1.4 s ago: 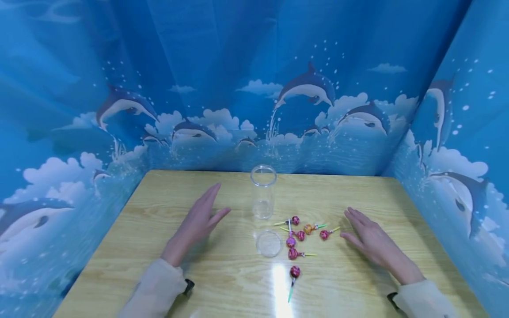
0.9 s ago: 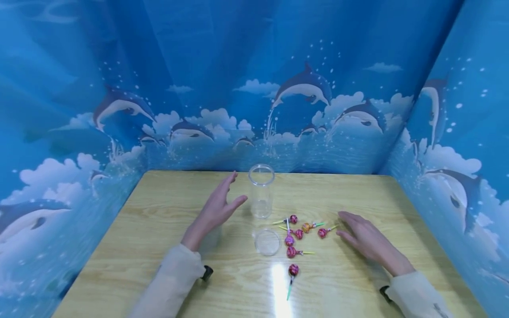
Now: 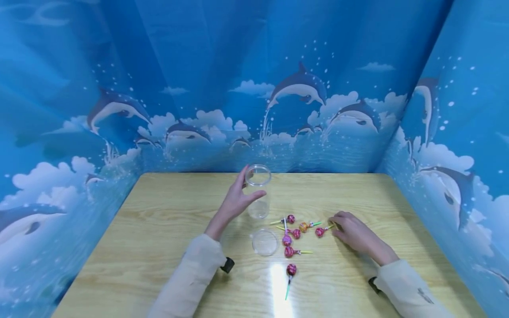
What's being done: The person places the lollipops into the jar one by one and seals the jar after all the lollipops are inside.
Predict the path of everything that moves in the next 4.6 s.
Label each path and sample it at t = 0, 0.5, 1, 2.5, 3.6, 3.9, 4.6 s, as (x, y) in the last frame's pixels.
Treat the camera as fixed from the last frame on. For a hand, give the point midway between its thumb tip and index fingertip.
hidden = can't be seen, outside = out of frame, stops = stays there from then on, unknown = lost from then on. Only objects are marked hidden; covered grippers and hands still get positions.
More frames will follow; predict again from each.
clear plastic jar: (258, 193) (258, 192) (251, 194) (232, 212) (232, 225) stops
red lollipop with yellow stick: (321, 231) (321, 233) (323, 230) (329, 210) (306, 196) (291, 193) (263, 193)
left hand: (256, 177) (258, 177) (252, 179) (230, 199) (228, 213) stops
right hand: (330, 226) (331, 231) (335, 232) (344, 211) (323, 195) (309, 191) (280, 189)

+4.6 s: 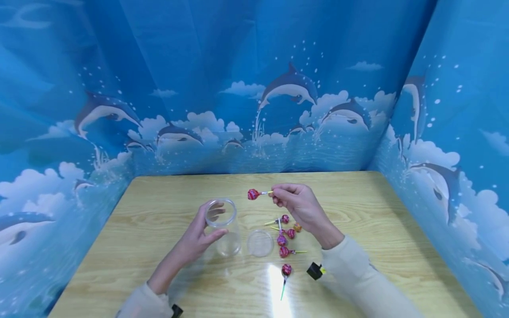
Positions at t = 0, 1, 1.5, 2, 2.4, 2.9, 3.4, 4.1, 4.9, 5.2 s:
red lollipop with yellow stick: (255, 194) (223, 207) (219, 214) (229, 237) stops
right hand: (272, 190) (236, 194) (222, 202) (226, 200) (249, 197) (287, 195) (308, 205) (314, 217) (311, 226) (313, 229)

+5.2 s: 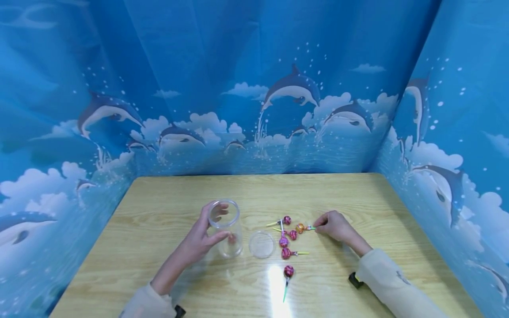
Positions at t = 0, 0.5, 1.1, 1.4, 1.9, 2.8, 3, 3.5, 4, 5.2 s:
orange lollipop with green stick: (302, 228) (304, 227) (313, 218) (314, 213) (311, 206) (279, 202) (269, 202) (248, 203) (235, 204) hidden
right hand: (315, 230) (317, 229) (328, 216) (330, 212) (328, 205) (297, 197) (287, 197) (267, 197) (253, 197) (239, 195)

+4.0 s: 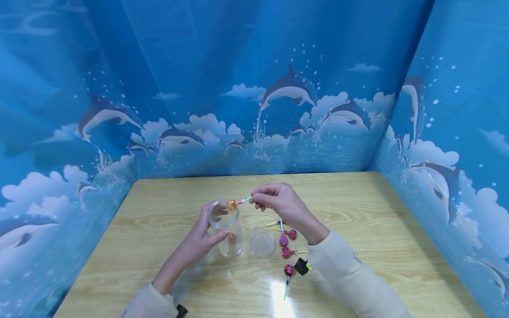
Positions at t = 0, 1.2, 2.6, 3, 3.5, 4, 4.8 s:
orange lollipop with green stick: (234, 204) hidden (233, 245) stops
right hand: (252, 196) (237, 195) (305, 229) (305, 241) (303, 248) (302, 253) (307, 249)

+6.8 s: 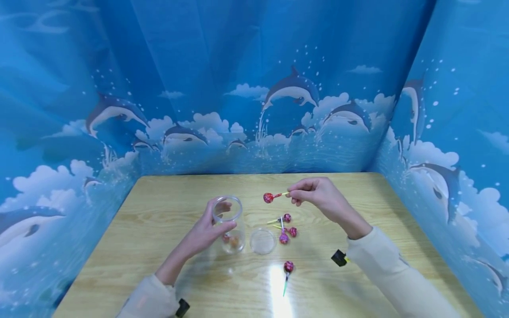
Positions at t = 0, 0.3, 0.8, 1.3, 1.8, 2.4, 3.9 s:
red lollipop with yellow stick: (270, 197) (257, 197) (239, 199) (229, 201) (234, 210) (234, 234) hidden
right hand: (289, 193) (275, 191) (257, 192) (246, 193) (231, 195) (231, 196) (290, 248)

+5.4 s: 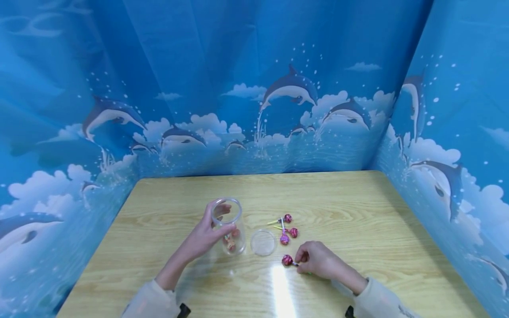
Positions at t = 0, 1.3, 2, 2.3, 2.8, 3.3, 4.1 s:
dark red lollipop with green stick: (289, 261) (292, 240) (285, 213) (282, 205) (265, 198) (247, 194) (225, 206)
right hand: (297, 268) (303, 234) (299, 210) (295, 202) (280, 194) (261, 191) (231, 195)

